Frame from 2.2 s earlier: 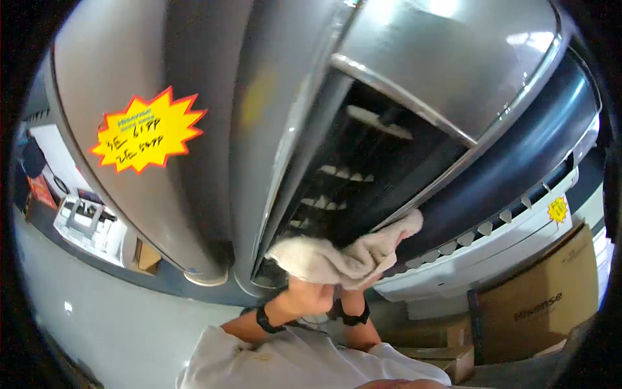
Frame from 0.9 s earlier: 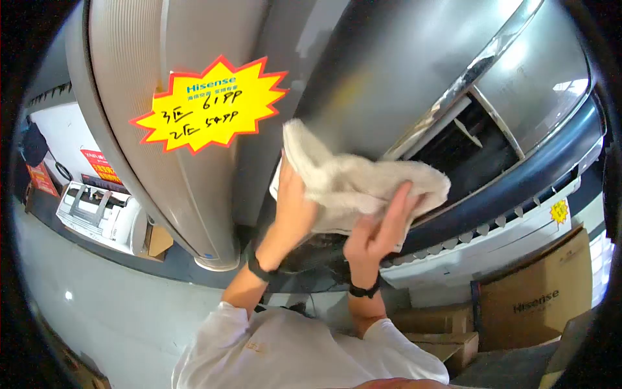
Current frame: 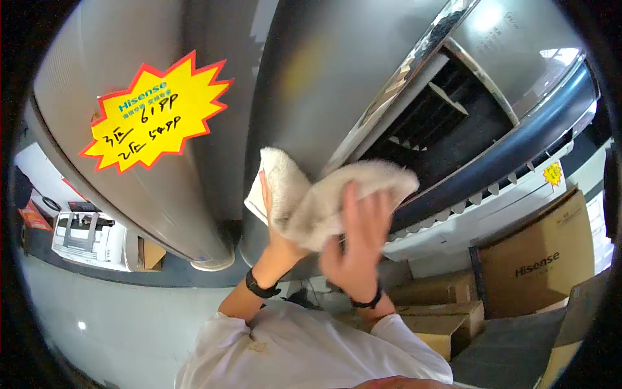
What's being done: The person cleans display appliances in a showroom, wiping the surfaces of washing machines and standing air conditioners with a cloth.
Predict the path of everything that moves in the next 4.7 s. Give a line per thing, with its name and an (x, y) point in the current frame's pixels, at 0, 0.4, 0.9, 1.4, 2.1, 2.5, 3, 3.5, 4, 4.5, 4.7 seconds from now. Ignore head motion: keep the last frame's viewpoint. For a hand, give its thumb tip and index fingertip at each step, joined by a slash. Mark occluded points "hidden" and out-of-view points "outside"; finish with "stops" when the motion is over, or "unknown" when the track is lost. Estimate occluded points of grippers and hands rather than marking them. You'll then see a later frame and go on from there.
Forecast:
beige cleaning cloth: (321, 202) (280, 176) (281, 192) (351, 259) (381, 220) (428, 231) (479, 208) (487, 202) (468, 209) (438, 174) (416, 189)
left hand: (323, 222)/(301, 184) (282, 192)/(274, 160) (279, 202)/(274, 177) (341, 266)/(343, 248) (356, 260)/(353, 237) (395, 252)/(403, 228) (470, 221)/(478, 203) (474, 226)/(485, 210) (449, 217)/(450, 199) (423, 179)/(418, 170) (416, 191)/(412, 184)
right hand: (331, 233)/(348, 188) (261, 220)/(261, 188) (253, 222)/(252, 198) (360, 248)/(391, 224) (403, 219)/(392, 204) (455, 245)/(470, 237) (480, 196)/(491, 188) (484, 202)/(492, 192) (471, 207)/(493, 192) (437, 199)/(453, 182) (405, 210)/(413, 192)

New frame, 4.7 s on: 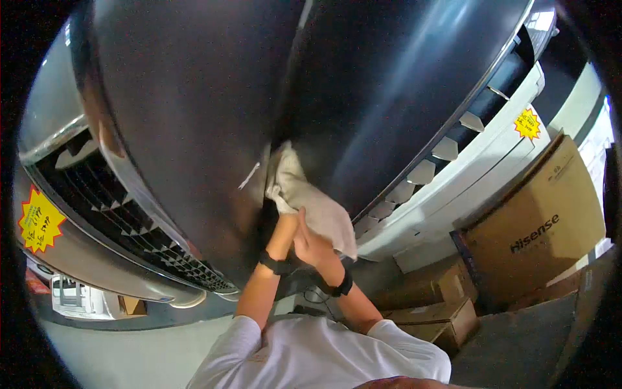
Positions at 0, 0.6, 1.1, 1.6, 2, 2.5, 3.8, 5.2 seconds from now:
beige cleaning cloth: (311, 201) (321, 253) (251, 251) (162, 323) (114, 359) (91, 343) hidden hidden
left hand: (308, 206)/(309, 195) (336, 287)/(328, 257) (274, 273)/(268, 254) (162, 348)/(149, 343) (131, 385)/(133, 385) (102, 364)/(105, 366) unknown
right hand: (301, 230)/(305, 207) (310, 250)/(322, 223) (244, 257)/(251, 223) (157, 310)/(152, 275) (110, 337)/(94, 312) (87, 327)/(80, 314) unknown

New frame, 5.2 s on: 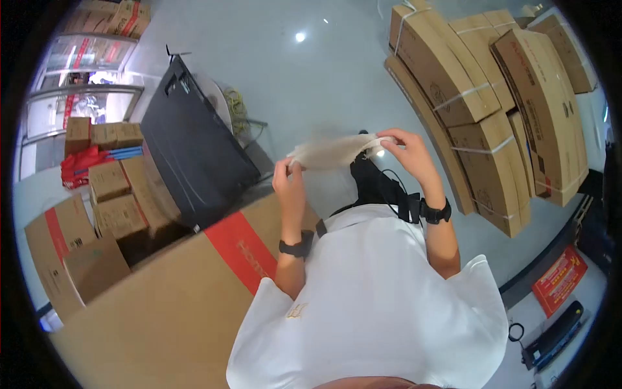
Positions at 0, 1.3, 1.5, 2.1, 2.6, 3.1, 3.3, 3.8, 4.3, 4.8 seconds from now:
beige cleaning cloth: (333, 152) outside outside hidden hidden outside stops
left hand: (293, 160)/(294, 158) outside outside unknown
right hand: (384, 141)/(381, 133) outside outside unknown

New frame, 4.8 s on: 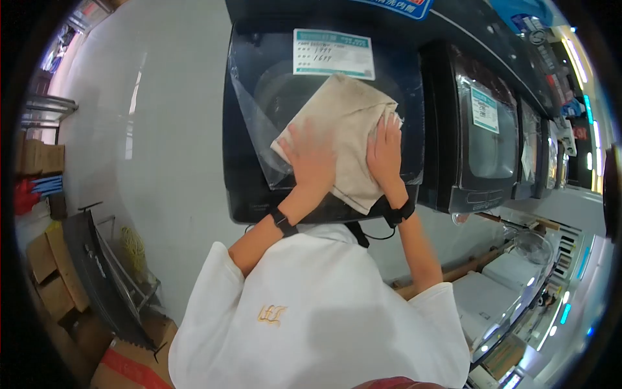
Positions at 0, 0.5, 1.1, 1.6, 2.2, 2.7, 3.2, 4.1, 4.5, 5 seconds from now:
beige cleaning cloth: (345, 136) (301, 121) (307, 169) (386, 178) (406, 176) (501, 200) (480, 186) (487, 188) (477, 184) (474, 184)
left hand: (332, 154)/(331, 126) (295, 136)/(286, 112) (290, 183)/(283, 158) (368, 192)/(376, 169) (386, 192)/(395, 168) (472, 218)/(484, 198) (467, 195)/(474, 177) (466, 199)/(473, 183) (462, 200)/(469, 183) (464, 197)/(468, 179)
right hand: (371, 138)/(381, 120) (313, 124)/(308, 105) (332, 183)/(329, 161) (398, 191)/(405, 176) (420, 193)/(425, 183) (515, 214)/(520, 206) (488, 192)/(492, 184) (494, 200)/(500, 193) (477, 198)/(484, 189) (475, 197)/(480, 186)

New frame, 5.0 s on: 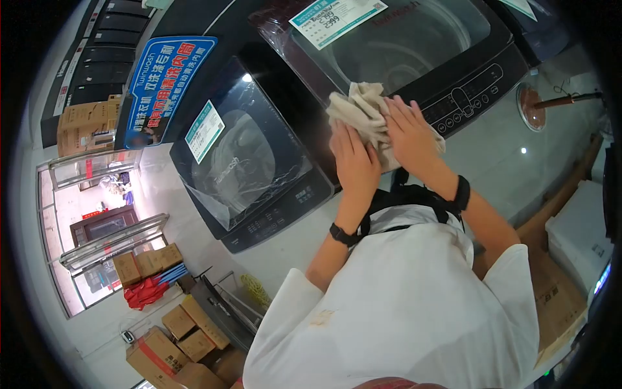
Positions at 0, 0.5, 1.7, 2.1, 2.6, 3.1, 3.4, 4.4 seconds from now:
beige cleaning cloth: (371, 117) (379, 99) (490, 188) (537, 220) (584, 206) hidden hidden hidden
left hand: (370, 145)/(347, 123) (393, 137)/(375, 113) (471, 206)/(479, 196) (531, 220)/(530, 215) (581, 200)/(580, 198) unknown
right hand: (393, 130)/(389, 108) (399, 106)/(397, 90) (484, 212)/(485, 205) (535, 238)/(533, 236) (586, 218)/(581, 220) unknown

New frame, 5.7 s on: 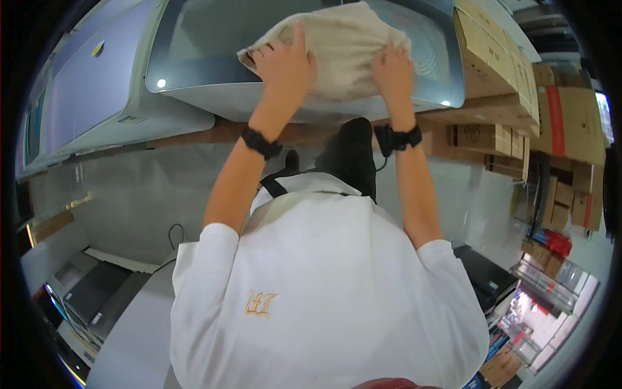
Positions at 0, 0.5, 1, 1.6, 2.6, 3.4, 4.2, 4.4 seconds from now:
beige cleaning cloth: (335, 53) (349, 57) (340, 54) (347, 54) (309, 45) (161, 71) (118, 92) (107, 94)
left hand: (307, 58)/(294, 36) (338, 62)/(329, 33) (335, 66)/(331, 37) (345, 64)/(340, 37) (316, 68)/(308, 46) (172, 95)/(162, 83) (109, 110)/(101, 103) (95, 104)/(91, 101)
right hand: (379, 55)/(387, 44) (386, 67)/(398, 56) (380, 64)/(386, 52) (381, 58)/(388, 46) (334, 69)/(336, 49) (184, 82)/(173, 75) (121, 72)/(123, 66) (105, 72)/(107, 68)

